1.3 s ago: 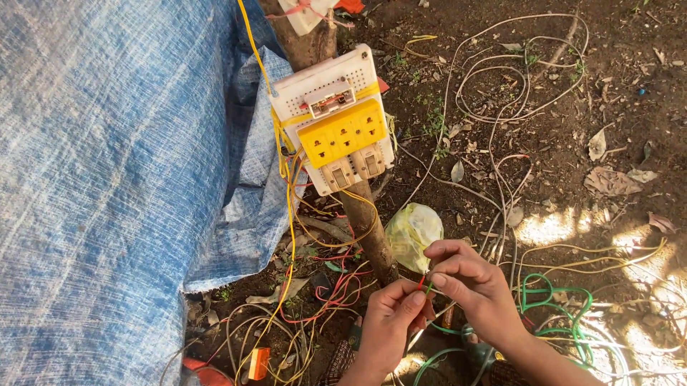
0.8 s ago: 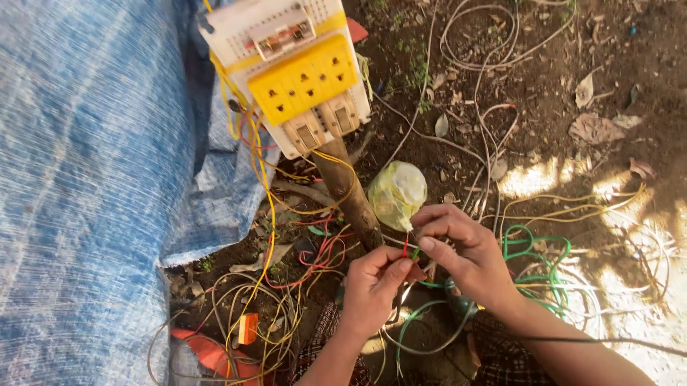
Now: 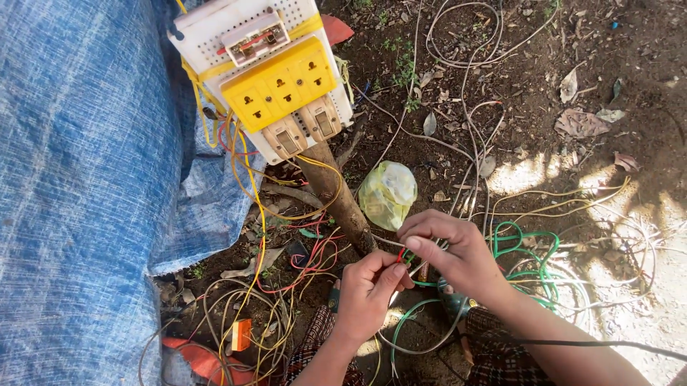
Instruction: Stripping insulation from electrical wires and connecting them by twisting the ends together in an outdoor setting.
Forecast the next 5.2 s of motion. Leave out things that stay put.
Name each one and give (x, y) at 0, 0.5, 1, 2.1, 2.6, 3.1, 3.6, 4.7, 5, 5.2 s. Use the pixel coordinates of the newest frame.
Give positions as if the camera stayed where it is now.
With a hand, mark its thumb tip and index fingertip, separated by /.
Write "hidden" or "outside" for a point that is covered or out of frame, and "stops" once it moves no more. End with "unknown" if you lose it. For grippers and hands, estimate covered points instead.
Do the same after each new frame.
grey cable with red and green wire ends: (404, 263) (401, 258) (397, 254) (386, 262) (392, 268) (410, 273) (422, 270) (388, 247) (359, 225) (365, 218)
left hand: (404, 271)/(408, 271) (404, 269)/(408, 268) (398, 261)/(403, 263) (382, 254)/(389, 255) (391, 261)/(395, 260) (409, 269)/(412, 269) (418, 275)/(423, 279) (395, 250)/(395, 239) (348, 210)/(346, 207) (352, 200)/(363, 192)
right hand: (408, 246)/(402, 249) (407, 257)/(404, 259) (407, 260)/(396, 254) (426, 257)/(413, 246) (408, 273)/(406, 271) (411, 269)/(403, 259) (427, 244)/(424, 248) (416, 244)/(402, 228) (383, 268)/(370, 272) (391, 259)/(377, 264)

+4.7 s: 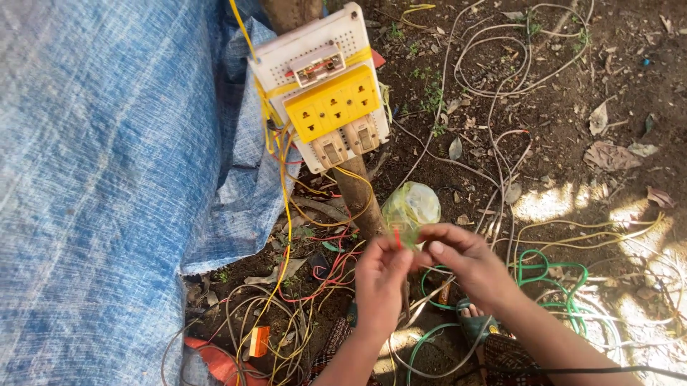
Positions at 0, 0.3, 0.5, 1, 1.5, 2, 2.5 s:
grey cable with red and green wire ends: (404, 252) (378, 230) (383, 223) (397, 189) (404, 176) (402, 184) (495, 54)
left hand: (412, 254)/(411, 244) (369, 213)/(367, 211) (374, 205)/(383, 198) (384, 164)/(391, 160) (392, 164)/(399, 159) (397, 170)/(406, 167) (583, 289)/(635, 268)
right hand: (430, 251)/(417, 235) (397, 273)/(385, 277) (406, 265)/(392, 269) (424, 232)/(406, 229) (426, 194)/(413, 185) (422, 188)/(404, 180) (497, 68)/(493, 41)

